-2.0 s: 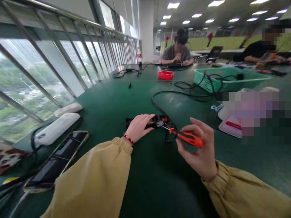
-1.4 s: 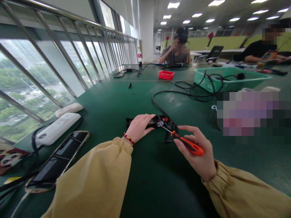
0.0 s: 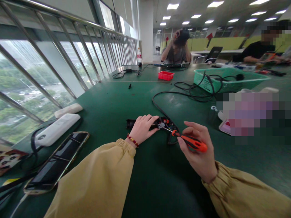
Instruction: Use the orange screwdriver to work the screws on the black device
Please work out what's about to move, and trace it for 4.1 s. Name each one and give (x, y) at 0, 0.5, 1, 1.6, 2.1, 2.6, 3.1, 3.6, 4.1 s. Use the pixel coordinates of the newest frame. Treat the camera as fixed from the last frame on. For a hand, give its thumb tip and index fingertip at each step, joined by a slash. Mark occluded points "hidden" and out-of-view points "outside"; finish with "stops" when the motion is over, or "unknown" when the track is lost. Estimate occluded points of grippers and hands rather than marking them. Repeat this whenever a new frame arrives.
orange and black screwdriver: (186, 140) (200, 141) (202, 137) (198, 125) (200, 129) (203, 133) (203, 131) (203, 134) (201, 129)
black corded device: (151, 124) (156, 130) stops
left hand: (158, 128)/(158, 118) (163, 135)/(164, 126) (164, 137)/(165, 127) stops
right hand: (179, 138)/(185, 125) (186, 134)/(192, 123) (191, 131)/(196, 123) (191, 127)/(207, 112) (193, 124)/(201, 118) (195, 129)/(206, 119) (195, 131)/(212, 114) (196, 128)/(203, 120) (197, 131)/(213, 113)

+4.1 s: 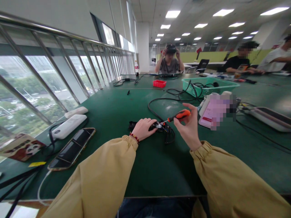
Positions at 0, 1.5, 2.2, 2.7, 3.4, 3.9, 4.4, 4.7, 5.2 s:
orange and black screwdriver: (176, 117) (177, 118) (177, 124) (175, 118) (182, 122) (180, 122) (179, 118) (179, 119) (180, 122)
right hand: (174, 118)/(183, 106) (170, 120)/(178, 107) (170, 121)/(175, 110) (171, 120)/(178, 107) (177, 118)/(181, 122) (174, 119)/(177, 116) (174, 119)/(181, 109) (174, 121)/(178, 110) (174, 120)/(177, 111)

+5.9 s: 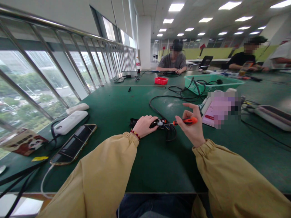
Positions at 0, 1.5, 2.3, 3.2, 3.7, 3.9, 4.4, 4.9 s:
orange and black screwdriver: (182, 122) (182, 122) (181, 118) (182, 122) (181, 120) (182, 122) (181, 119) (169, 128)
black corded device: (150, 124) (150, 123) (150, 123) (149, 123) (149, 123) (150, 123) (149, 123) (138, 120)
left hand: (158, 127)/(158, 120) (158, 126)/(158, 119) (158, 127)/(158, 120) (158, 126)/(158, 120) (158, 126)/(158, 120) (158, 126)/(157, 120) (156, 128)/(157, 116) (141, 123)/(138, 121)
right hand: (176, 118)/(182, 107) (176, 118)/(178, 112) (176, 119)/(181, 108) (176, 118)/(177, 112) (176, 119)/(178, 111) (175, 119)/(176, 113) (177, 119)/(182, 107) (164, 132)/(161, 124)

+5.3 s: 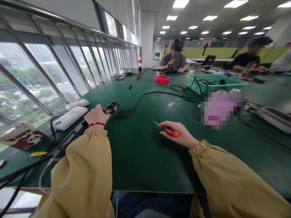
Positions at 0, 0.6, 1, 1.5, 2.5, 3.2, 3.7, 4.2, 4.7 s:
orange and black screwdriver: (167, 129) (167, 129) (172, 121) (173, 119) (172, 119) (165, 118) (168, 116) (167, 116) (165, 118)
black corded device: (103, 113) (97, 112) (123, 110) (152, 120) (153, 120) (148, 118) stops
left hand: (111, 113)/(103, 111) (100, 113)/(95, 107) (125, 111)/(125, 107) (134, 110)/(136, 107) (136, 130)/(138, 132) (152, 128)/(155, 129) (152, 128)/(154, 127) (152, 118)/(154, 118) (154, 119)/(155, 118)
right hand: (162, 134)/(159, 128) (162, 134)/(160, 128) (167, 124)/(165, 117) (169, 124)/(167, 115) (171, 124)/(166, 116) (164, 122)/(160, 116) (166, 120)/(163, 114) (162, 121)/(161, 115) (160, 123)/(160, 117)

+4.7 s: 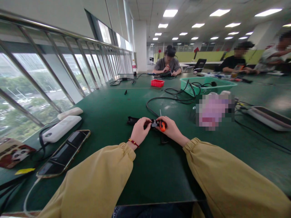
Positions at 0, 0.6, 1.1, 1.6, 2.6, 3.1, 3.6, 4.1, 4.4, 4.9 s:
orange and black screwdriver: (162, 123) (161, 124) (160, 122) (160, 122) (161, 123) (160, 123) (161, 123) (163, 123) (165, 122) (170, 120)
right hand: (157, 128)/(157, 122) (156, 127)/(156, 123) (155, 125)/(156, 122) (156, 126)/(156, 122) (156, 125)/(156, 122) (155, 125)/(156, 122) (155, 125)/(156, 122) (161, 128)/(157, 121) (162, 126)/(159, 119) (164, 120)/(167, 114)

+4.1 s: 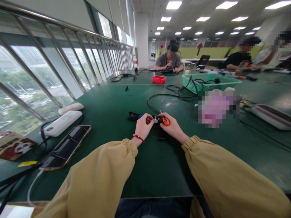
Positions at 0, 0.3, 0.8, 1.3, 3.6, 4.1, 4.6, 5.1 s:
orange and black screwdriver: (164, 119) (166, 119) (171, 117) (178, 111) (172, 120) (169, 120) (169, 125) (169, 126)
left hand: (153, 121)/(153, 120) (150, 121)/(152, 121) (155, 122)/(157, 122) (157, 123)/(159, 123) unknown
right hand: (162, 125)/(158, 118) (163, 122)/(160, 116) (165, 117)/(168, 111) (174, 111)/(175, 111) (169, 119)/(173, 116) (167, 123)/(172, 113) (165, 123)/(171, 113) (164, 124)/(167, 117)

